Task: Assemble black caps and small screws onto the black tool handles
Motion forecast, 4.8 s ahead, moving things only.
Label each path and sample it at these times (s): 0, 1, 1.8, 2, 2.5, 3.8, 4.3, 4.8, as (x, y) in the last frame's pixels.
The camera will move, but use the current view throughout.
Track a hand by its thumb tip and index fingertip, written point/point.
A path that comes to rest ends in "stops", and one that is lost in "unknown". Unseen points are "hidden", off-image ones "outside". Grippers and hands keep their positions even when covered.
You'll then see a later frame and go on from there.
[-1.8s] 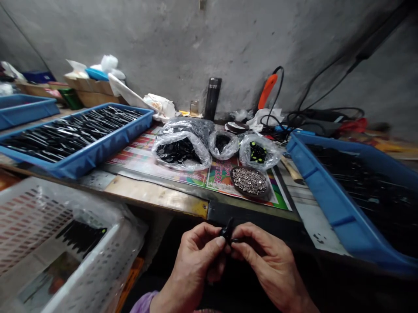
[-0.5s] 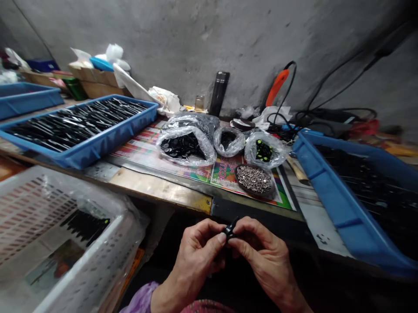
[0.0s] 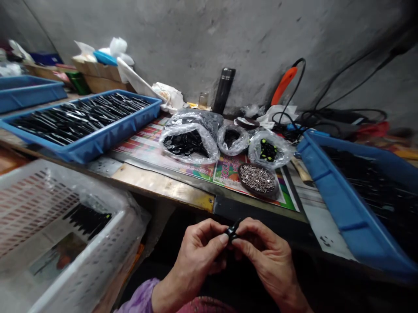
black tool handle with green-dotted cap: (231, 235) (233, 235) (236, 240) (236, 241) (235, 241) (231, 240) (233, 238) (234, 235)
left hand: (234, 235)/(231, 238) (236, 236)/(232, 239) (235, 239)/(234, 243) (235, 241)/(234, 243) (235, 241)/(234, 242) (233, 242)/(232, 249) (233, 240)/(232, 249) (234, 238)/(236, 242)
right hand: (233, 240)/(236, 240) (240, 243)/(235, 241) (253, 260)/(240, 258) (253, 263)/(242, 255) (251, 256)/(240, 252) (234, 243)/(245, 237) (234, 240)/(243, 229) (239, 232)/(246, 233)

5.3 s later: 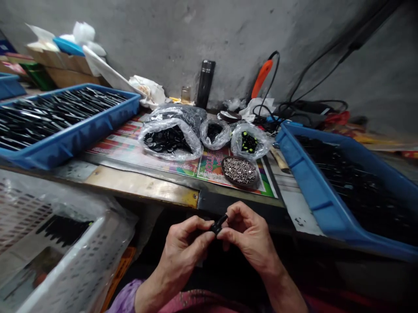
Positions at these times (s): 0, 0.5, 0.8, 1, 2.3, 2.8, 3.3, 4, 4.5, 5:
black tool handle with green-dotted cap: (217, 227) (213, 226) (213, 226) (212, 225) (208, 223) (206, 221) (207, 223) stops
left hand: (217, 233)/(217, 236) (212, 228)/(211, 230) (212, 228)/(212, 230) (213, 228)/(211, 230) (210, 225)/(209, 225) (208, 225)/(207, 226) (207, 226)/(207, 226) (206, 226)/(207, 226) (207, 226)/(208, 227) (209, 227)/(210, 228)
right hand: (215, 232)/(229, 222) (223, 230)/(218, 230) (222, 230)/(217, 227) (219, 231)/(217, 225) (214, 228)/(212, 222) (209, 228)/(212, 220) (212, 231)/(214, 220) (212, 230)/(215, 221) (216, 225)/(219, 207) (208, 222)/(220, 199)

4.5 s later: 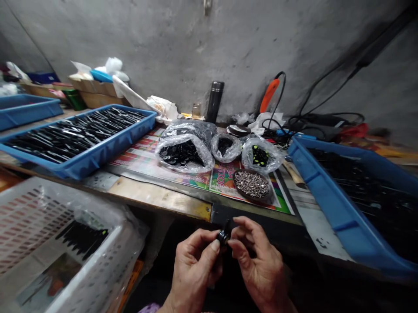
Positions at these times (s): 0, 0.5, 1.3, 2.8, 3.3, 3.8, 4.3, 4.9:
right hand: (232, 241)/(234, 222) (223, 238)/(234, 214) (232, 232)/(236, 213) (225, 233)/(227, 244) (223, 232)/(225, 242) (220, 231)/(225, 244) (220, 233)/(224, 244) (220, 229)/(222, 240)

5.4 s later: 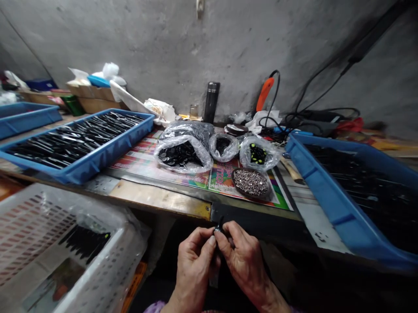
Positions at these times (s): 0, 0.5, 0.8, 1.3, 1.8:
black tool handle with green-dotted cap: (217, 233) (218, 234) (218, 234) (227, 255) (228, 257)
left hand: (220, 236)/(219, 239) (221, 238)/(220, 241) (218, 234)/(218, 237) (228, 248)/(228, 250) (228, 253)/(228, 256)
right hand: (219, 231)/(220, 238) (220, 232)/(222, 239) (221, 233)/(225, 241) (229, 229)/(228, 238) (230, 229)/(232, 239)

